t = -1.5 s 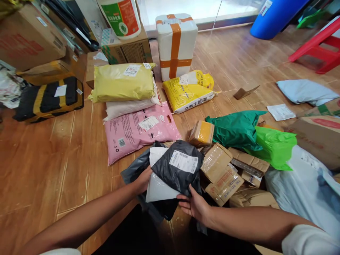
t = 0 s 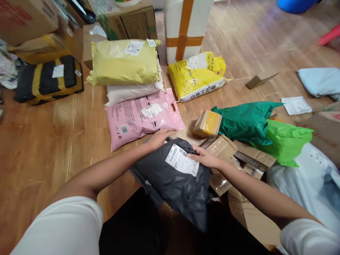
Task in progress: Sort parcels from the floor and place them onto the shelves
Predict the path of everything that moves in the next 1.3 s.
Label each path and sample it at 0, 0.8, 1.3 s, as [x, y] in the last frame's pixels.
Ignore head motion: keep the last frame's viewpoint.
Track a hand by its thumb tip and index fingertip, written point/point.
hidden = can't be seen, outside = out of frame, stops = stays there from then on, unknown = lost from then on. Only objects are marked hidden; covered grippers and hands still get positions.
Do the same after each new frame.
black labeled mailer bunched with white mailer: [178, 177] [168, 154] [170, 153]
left hand: [170, 141]/[170, 133] [153, 148]/[150, 138] [149, 158]/[151, 151]
right hand: [191, 156]/[187, 154] [207, 209]/[196, 192] [217, 187]/[211, 187]

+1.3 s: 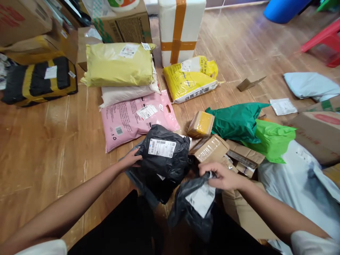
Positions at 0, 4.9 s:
black labeled mailer bunched with white mailer: [165, 153] [90, 115]
small crumpled dark gray mailer: [195, 203] [268, 171]
dark green mailer bag: [236, 122] [178, 151]
left hand: [144, 158]/[146, 151] [85, 117]/[76, 112]
right hand: [208, 184]/[202, 184] [189, 139]/[187, 134]

